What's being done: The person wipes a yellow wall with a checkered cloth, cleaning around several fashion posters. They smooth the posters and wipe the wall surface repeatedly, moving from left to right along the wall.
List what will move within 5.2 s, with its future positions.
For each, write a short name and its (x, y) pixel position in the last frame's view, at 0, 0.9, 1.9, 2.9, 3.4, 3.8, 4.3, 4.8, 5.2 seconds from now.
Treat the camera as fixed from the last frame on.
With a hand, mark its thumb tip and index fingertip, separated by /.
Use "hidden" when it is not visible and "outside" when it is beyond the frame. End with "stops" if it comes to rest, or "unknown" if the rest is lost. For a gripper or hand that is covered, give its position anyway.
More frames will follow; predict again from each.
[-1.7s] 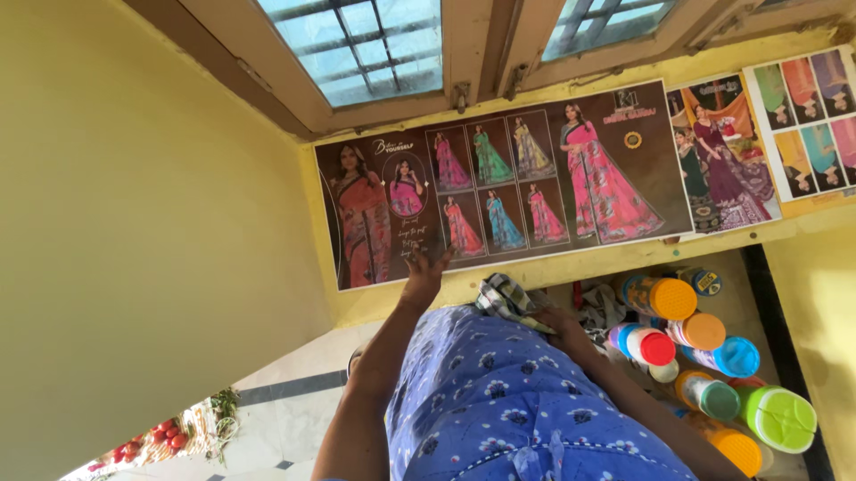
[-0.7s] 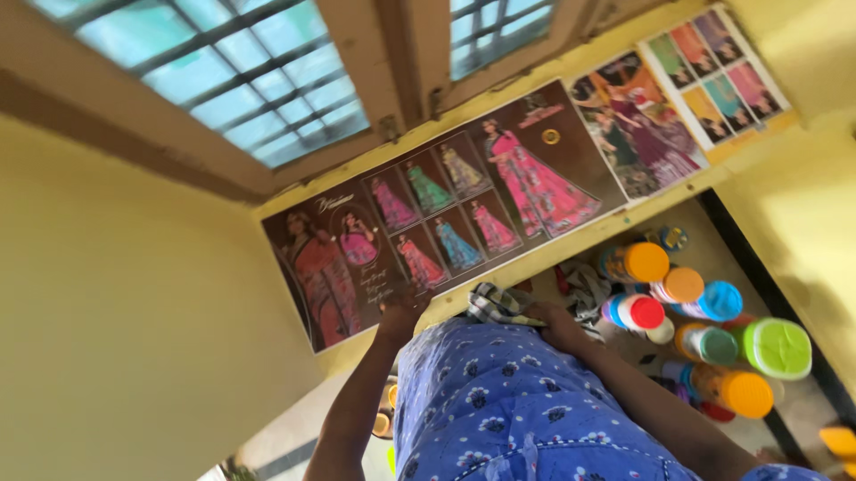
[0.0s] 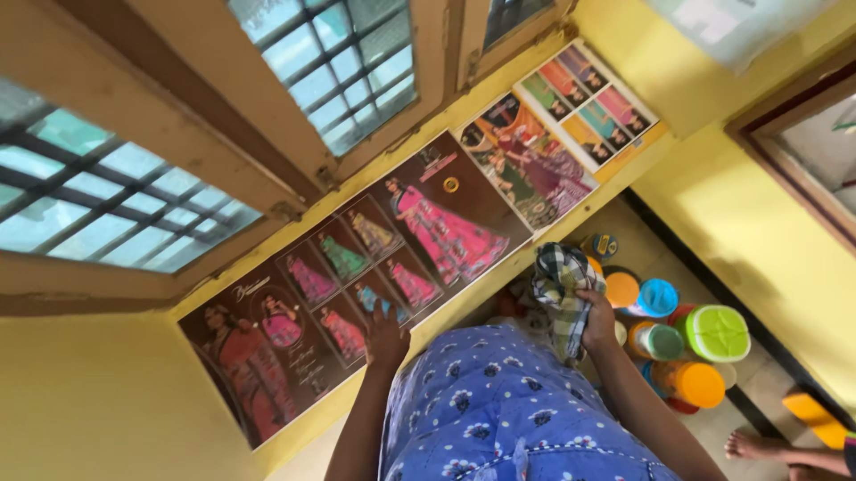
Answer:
checkered cloth: (562, 291) (524, 180) (566, 113) (508, 97) (606, 64) (535, 72) (538, 119) (622, 114) (598, 105)
left hand: (407, 331)/(392, 304) (498, 246)/(511, 225) (507, 238)/(501, 216) (491, 233)/(493, 193) (491, 220)/(494, 193) (490, 229)/(490, 190) (491, 226)/(491, 186) (491, 223)/(492, 187) (516, 187)/(526, 167)
right hand: (581, 288)/(577, 284) (541, 229)/(537, 197) (554, 150)/(544, 122) (503, 116)/(486, 114) (556, 68)/(559, 66) (547, 103)/(532, 91) (550, 156)/(541, 143) (593, 157)/(600, 115) (573, 139)/(574, 108)

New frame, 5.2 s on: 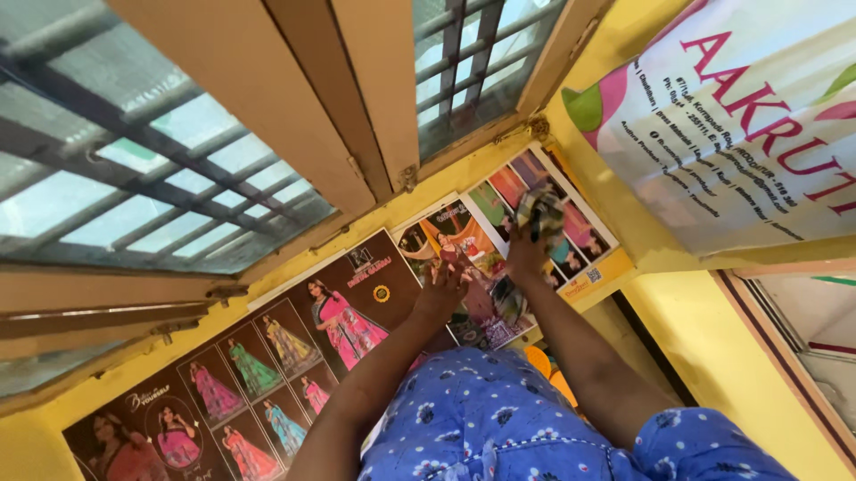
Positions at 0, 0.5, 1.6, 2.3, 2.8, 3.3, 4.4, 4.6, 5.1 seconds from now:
checkered cloth: (539, 220) (537, 226) (603, 222) (578, 215) (587, 208) (554, 186) (486, 306) (529, 301) (619, 322)
saree poster sheets with six colourful panels: (546, 220) (546, 220) (538, 216) (545, 206) (545, 206) (545, 206) (545, 206) (539, 211) (538, 203)
left hand: (452, 299)/(463, 279) (482, 267)/(497, 248) (484, 249)/(495, 231) (479, 256)/(492, 235) (483, 250)/(495, 232) (477, 252)/(495, 232) (474, 255)/(493, 238) stops
right hand: (513, 251)/(516, 220) (515, 242)/(521, 207) (571, 268)/(579, 232) (555, 263)/(550, 230) (557, 248)/(566, 215) (523, 219)/(537, 181) (501, 338)/(493, 321) (537, 331)/(525, 313) (617, 312)/(622, 301)

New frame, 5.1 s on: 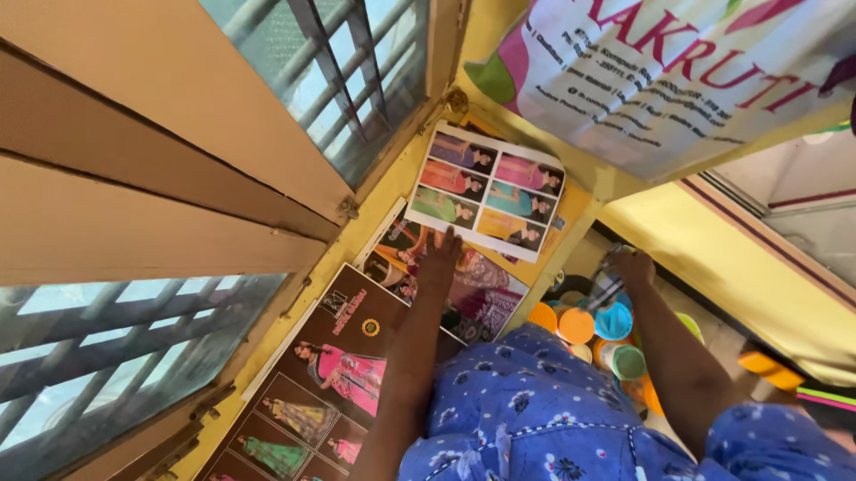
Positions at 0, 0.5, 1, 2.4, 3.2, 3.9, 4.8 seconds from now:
checkered cloth: (609, 281) (552, 267) (495, 247) (495, 247) (495, 247) (511, 252) (500, 270)
saree poster sheets with six colourful panels: (487, 191) (483, 191) (506, 205) stops
left hand: (445, 259)/(459, 235) (443, 256)/(452, 233) (412, 279)/(429, 256) (416, 436)/(408, 379) (448, 406)/(433, 380) (477, 344)/(469, 318) (484, 319)/(481, 297)
right hand: (604, 264)/(606, 250) (531, 224)/(542, 218) (497, 339)/(462, 300) (509, 443)/(497, 430) (550, 336)/(524, 316) (542, 246)/(527, 233) (517, 286)/(486, 260)

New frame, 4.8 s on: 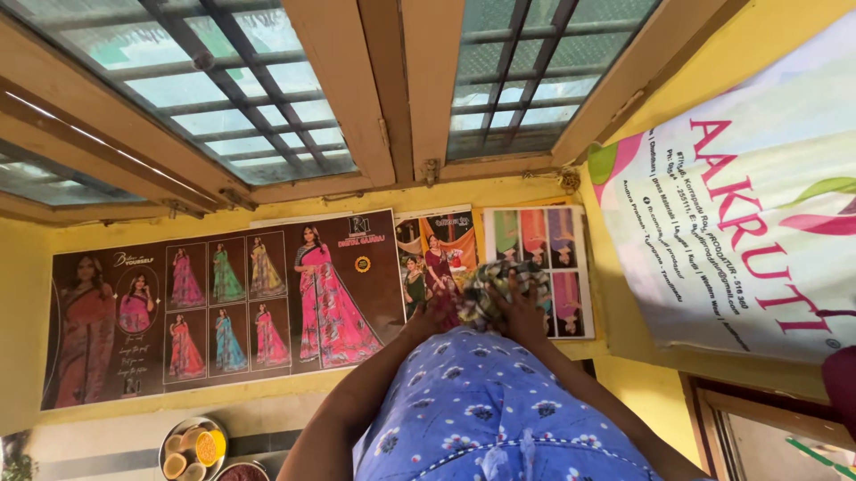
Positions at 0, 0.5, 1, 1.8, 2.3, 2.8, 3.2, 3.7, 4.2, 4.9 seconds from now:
checkered cloth: (498, 291) (497, 288) (493, 311) (492, 267) (523, 218) (556, 215) (549, 224) (568, 194) (594, 323) (461, 267)
left hand: (449, 331)/(460, 315) (459, 317)/(466, 299) (471, 303)/(481, 279) (464, 306)/(472, 304) (469, 297)/(488, 290) (470, 302)/(488, 289) (473, 300)/(492, 287) (474, 299)/(490, 285) (474, 297)/(488, 288) (464, 313)/(469, 304)
right hand: (494, 326)/(488, 288) (501, 314)/(491, 296) (498, 336)/(505, 322) (502, 294)/(480, 273) (508, 240)/(522, 215) (531, 248)/(555, 218) (534, 265)/(553, 239) (544, 225)/(576, 208) (558, 339)/(578, 338) (484, 309)/(467, 276)

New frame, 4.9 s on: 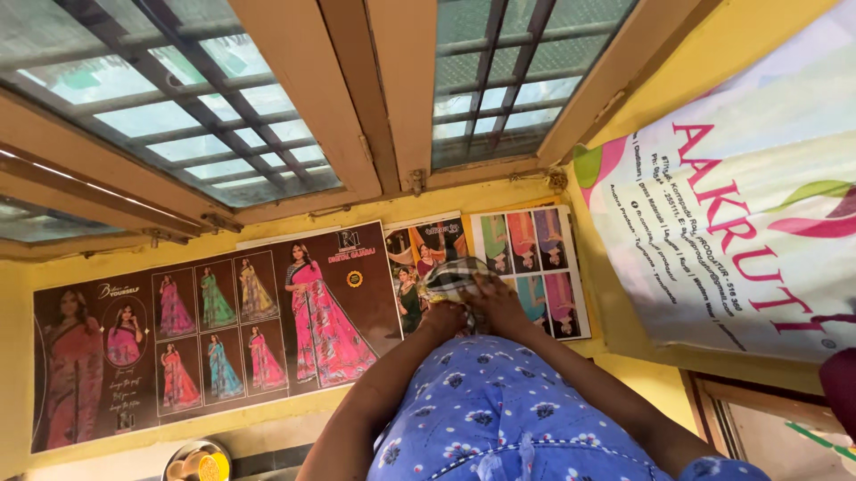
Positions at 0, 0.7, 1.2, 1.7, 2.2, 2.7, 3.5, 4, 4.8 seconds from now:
checkered cloth: (455, 285) (562, 339) (523, 326) (545, 302) (550, 305) (570, 307) (486, 295) (434, 330) (467, 295)
saree poster sheets with six colourful panels: (530, 274) (535, 273) (521, 269) (518, 272) (519, 273) (523, 271) (472, 232) (415, 275) (410, 285)
left hand: (460, 325)/(465, 315) (456, 332)/(475, 321) (462, 324)/(480, 314) (459, 325)/(475, 315) (461, 325)/(477, 317) (455, 326)/(474, 316) (426, 272)/(435, 267) (388, 301)/(365, 294) (375, 305)/(358, 294)
right hand: (480, 322)/(461, 289) (567, 338)/(599, 317) (528, 342)/(532, 304) (552, 312)/(566, 297) (552, 311)/(574, 289) (573, 306)/(585, 303) (504, 288)/(495, 286) (438, 323)/(428, 321) (463, 284)/(470, 269)

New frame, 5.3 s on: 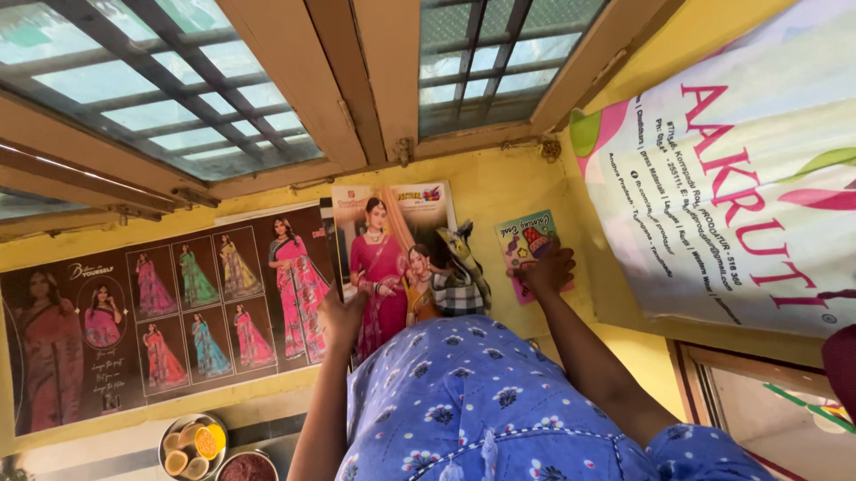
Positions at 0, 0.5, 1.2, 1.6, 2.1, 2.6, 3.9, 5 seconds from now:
checkered cloth: (457, 274) (457, 274) (457, 274) (451, 262) (467, 199) (548, 238) (521, 298) (484, 254)
small pink and teal booklet: (534, 255) (539, 251) (629, 416) hidden hidden hidden hidden hidden
left hand: (366, 291)/(346, 281) (368, 283)/(353, 269) (374, 281)/(358, 263) (370, 286)/(352, 275) (374, 291)/(358, 281) (374, 290)/(355, 285) (380, 315)/(352, 289) (386, 308)/(361, 280)
right hand: (510, 276)/(557, 238) (530, 269)/(578, 239) (577, 367)/(586, 349) (449, 288)/(434, 267) (453, 251)/(441, 206) (508, 266)/(551, 236) (496, 326)/(489, 319) (476, 281)/(474, 238)

